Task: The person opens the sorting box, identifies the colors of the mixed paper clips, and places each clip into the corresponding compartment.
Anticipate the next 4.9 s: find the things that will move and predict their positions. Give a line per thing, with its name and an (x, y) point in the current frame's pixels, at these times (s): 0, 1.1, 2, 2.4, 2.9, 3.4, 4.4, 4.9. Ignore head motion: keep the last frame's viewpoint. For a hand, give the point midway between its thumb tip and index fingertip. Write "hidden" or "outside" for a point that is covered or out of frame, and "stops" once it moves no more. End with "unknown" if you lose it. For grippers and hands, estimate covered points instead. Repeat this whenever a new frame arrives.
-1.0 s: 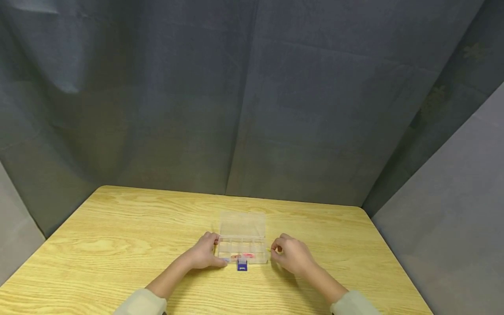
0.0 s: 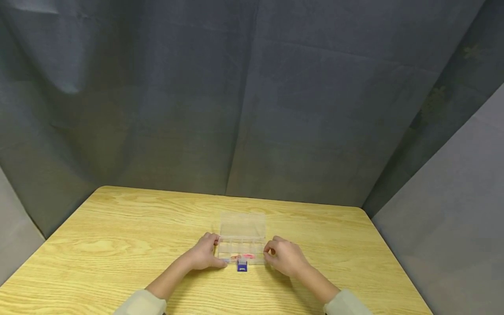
yellow paper clip: hidden hidden (303, 265) (301, 265) (298, 263) (293, 258) (273, 254) (266, 252)
right hand: (272, 252) (300, 257) (313, 265) (310, 266) (308, 264) (303, 259) (284, 252) (277, 251)

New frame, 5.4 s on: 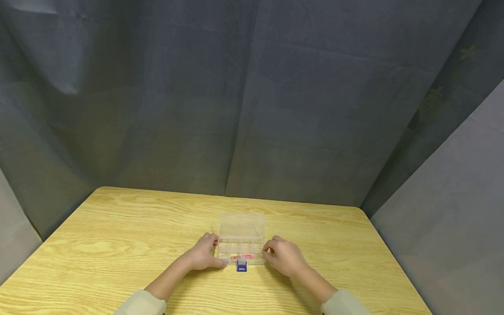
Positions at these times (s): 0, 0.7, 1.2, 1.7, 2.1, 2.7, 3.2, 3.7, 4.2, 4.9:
white paper clip: (289, 261) (289, 261) (289, 261) (289, 261) (289, 261) (289, 261) (289, 261) (288, 259) (286, 259) (279, 252)
right hand: (270, 250) (270, 250) (272, 249) (281, 250) (289, 252) (295, 256) (298, 259) (298, 262) (296, 259) (290, 251)

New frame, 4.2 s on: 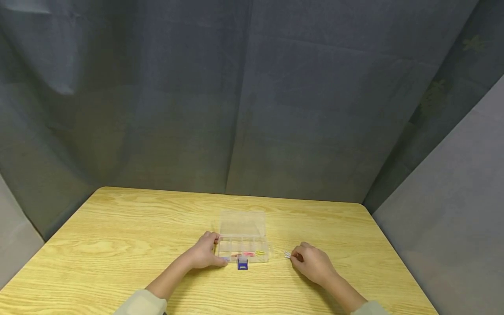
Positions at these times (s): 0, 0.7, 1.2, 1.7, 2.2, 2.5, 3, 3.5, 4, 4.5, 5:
white paper clip: (287, 256) (280, 250) (271, 244) (263, 244) (260, 243) stops
right hand: (297, 256) (291, 249) (283, 244) (273, 243) (270, 241) (270, 241) (270, 241) (271, 240) (280, 241) (292, 246) (298, 250)

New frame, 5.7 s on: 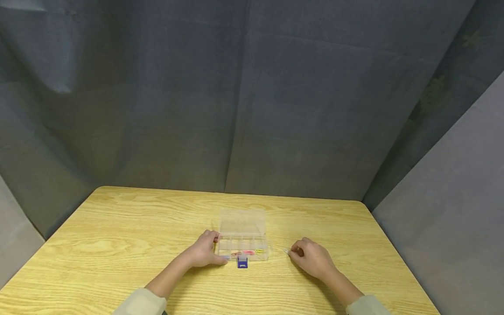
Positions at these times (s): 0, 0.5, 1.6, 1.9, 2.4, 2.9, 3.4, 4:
white paper clip: (287, 252) (286, 252) (281, 247) (280, 246) (278, 244) (272, 241) (264, 239) (258, 241)
right hand: (296, 251) (295, 252) (291, 246) (291, 245) (289, 242) (284, 240) (274, 239) (269, 240)

